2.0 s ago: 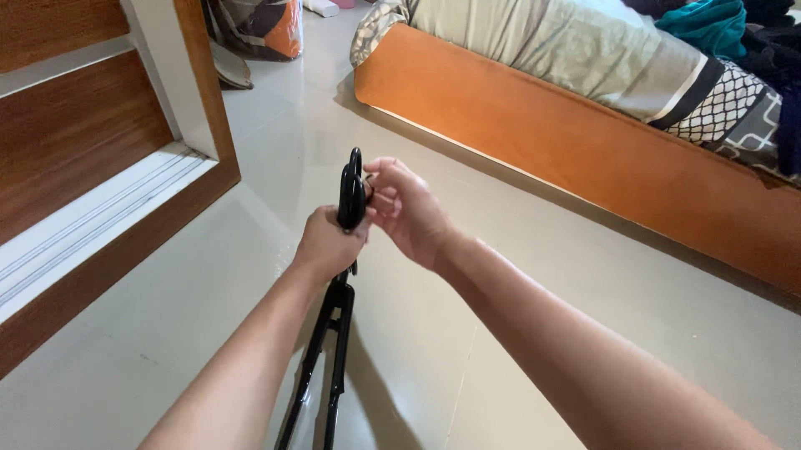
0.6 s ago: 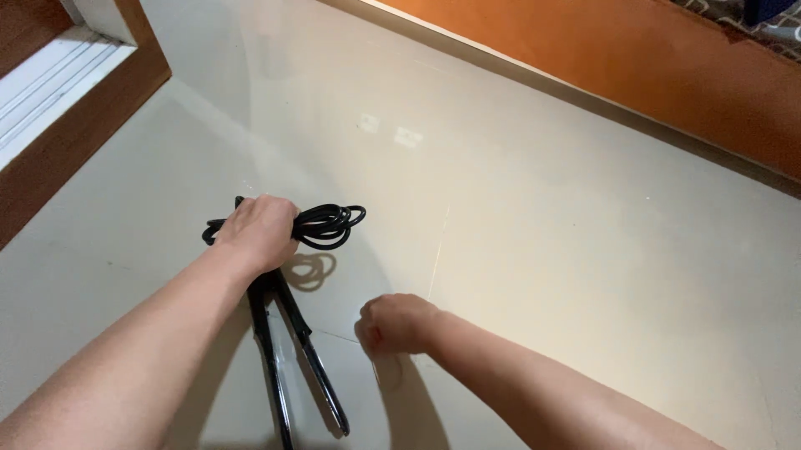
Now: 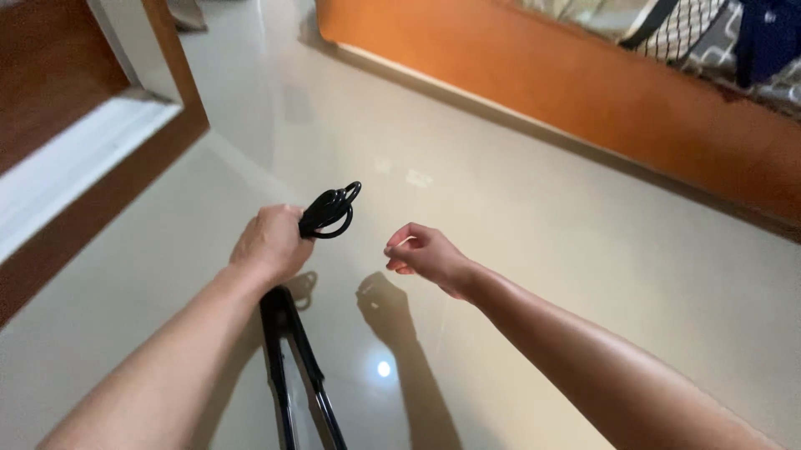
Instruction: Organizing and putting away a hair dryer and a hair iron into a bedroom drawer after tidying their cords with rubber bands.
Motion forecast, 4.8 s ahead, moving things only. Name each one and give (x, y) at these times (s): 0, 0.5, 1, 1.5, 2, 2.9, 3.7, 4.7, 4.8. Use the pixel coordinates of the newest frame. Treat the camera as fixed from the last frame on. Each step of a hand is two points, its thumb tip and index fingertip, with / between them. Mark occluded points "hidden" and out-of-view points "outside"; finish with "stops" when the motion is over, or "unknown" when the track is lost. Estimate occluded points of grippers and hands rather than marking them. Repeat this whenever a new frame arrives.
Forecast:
black hair iron with cord: (280, 319) (285, 305) (306, 298) (306, 286) (273, 300) (313, 294) (270, 318) (299, 291) (300, 288)
yellow rubber band: (398, 247) (403, 156) (371, 148) (383, 121) (310, 124) (335, 111) (365, 172) (285, 101) (296, 101)
left hand: (308, 236)/(308, 235) (333, 190)/(333, 188) (373, 175)/(361, 162) (365, 201)/(347, 205) (332, 165)/(314, 167) (356, 135)/(350, 154) (357, 204)/(342, 207) (304, 115)/(301, 127) (315, 111)/(310, 123)
right hand: (388, 250)/(391, 251) (393, 136)/(393, 132) (373, 144)/(374, 161) (380, 110)/(374, 122) (359, 136)/(382, 129) (380, 61)/(387, 69) (477, 72)/(410, 127) (405, 84)/(398, 88) (398, 76)/(372, 56)

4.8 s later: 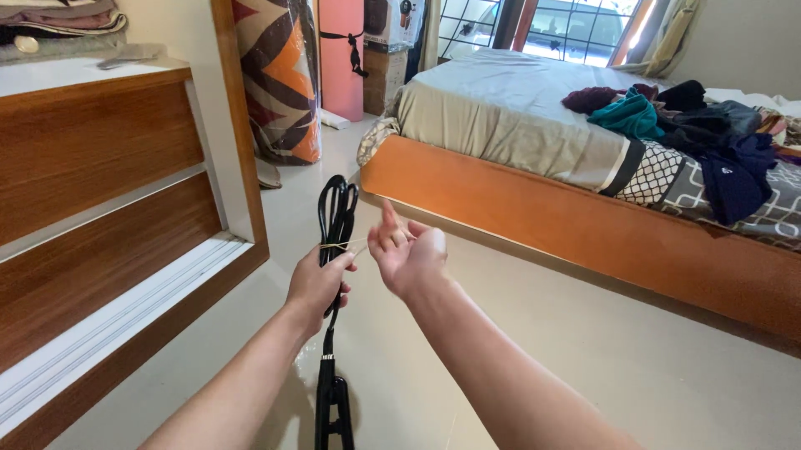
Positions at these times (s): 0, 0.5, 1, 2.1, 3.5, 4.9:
black hair iron with cord: (330, 390) (346, 384) (315, 400) (385, 401) (356, 405) (366, 361)
yellow rubber band: (339, 245) (348, 251) (355, 268) (365, 314) (379, 296) (353, 235)
left hand: (352, 254)/(348, 261) (369, 256)/(357, 248) (359, 293)/(339, 263) (370, 283)/(373, 290) (375, 299)/(359, 300) (370, 221)/(372, 233)
right hand: (410, 227)/(392, 214) (381, 208)/(370, 213) (352, 254)/(350, 258) (357, 321)/(361, 311) (386, 250)/(385, 259) (353, 350)/(370, 344)

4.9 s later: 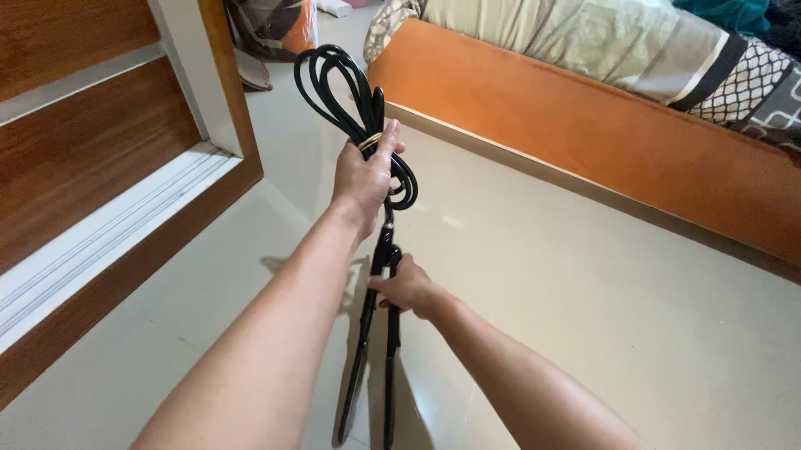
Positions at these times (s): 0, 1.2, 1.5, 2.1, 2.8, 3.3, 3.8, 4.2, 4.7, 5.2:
black hair iron with cord: (384, 294) (395, 112) outside hidden hidden hidden hidden hidden hidden hidden
yellow rubber band: (370, 141) outside outside hidden hidden hidden hidden hidden hidden hidden
left hand: (394, 123)/(394, 140) (483, 38)/(452, 65) outside unknown
right hand: (368, 280)/(386, 273) outside/(414, 18) outside unknown

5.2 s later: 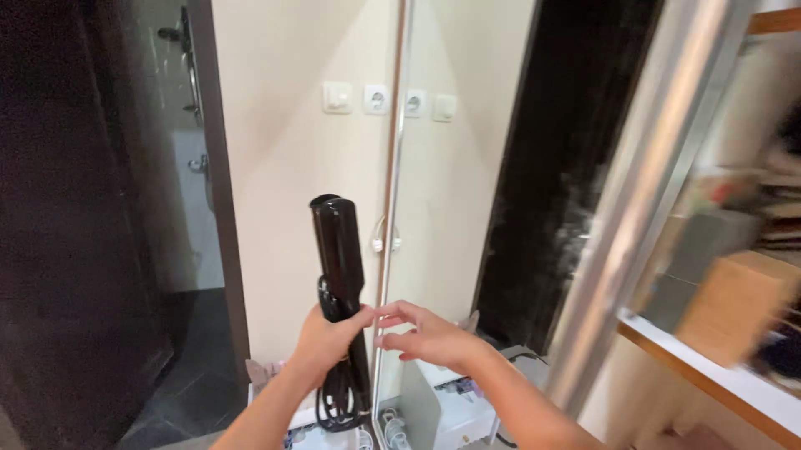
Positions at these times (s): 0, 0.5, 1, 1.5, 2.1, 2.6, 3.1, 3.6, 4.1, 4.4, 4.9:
black hair iron with cord: (347, 306) (225, 379) outside outside outside outside outside outside outside outside outside
left hand: (371, 310)/(365, 311) (241, 381)/(239, 385) outside outside outside outside outside outside outside outside outside
right hand: (378, 341)/(374, 318) (261, 410)/(265, 401) outside outside outside outside outside outside outside outside outside

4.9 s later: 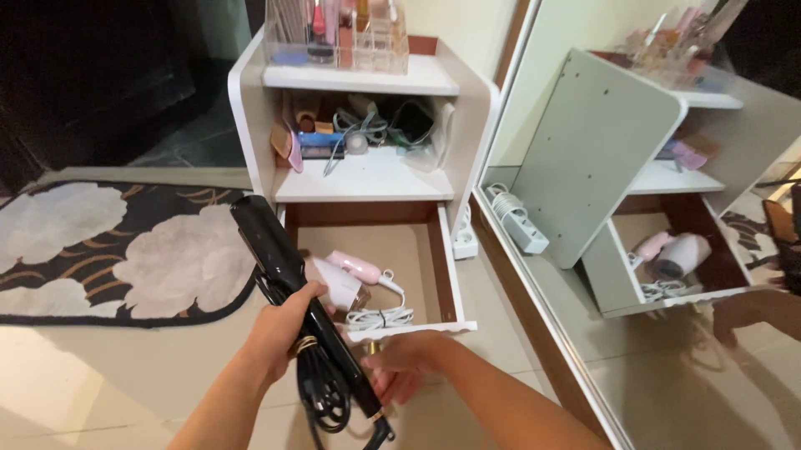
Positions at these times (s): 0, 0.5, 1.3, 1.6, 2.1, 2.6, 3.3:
black hair iron with cord: (304, 306) (332, 276) (361, 258) (374, 258) (377, 255) (382, 253) (363, 261)
yellow rubber band: (304, 345) (334, 309) (357, 300) (367, 284) (381, 279) (389, 283) (374, 284)
left hand: (320, 288)/(328, 308) (336, 253)/(342, 264) (336, 265)/(346, 277) (347, 250)/(357, 260) (365, 242)/(364, 254) (375, 251)/(361, 239) (356, 339)/(359, 291)
right hand: (366, 356)/(378, 386) (379, 287)/(380, 301) (383, 290)/(382, 266) (395, 283)/(394, 265) (397, 281)/(397, 263) (398, 274)/(405, 256) (397, 329)/(384, 303)

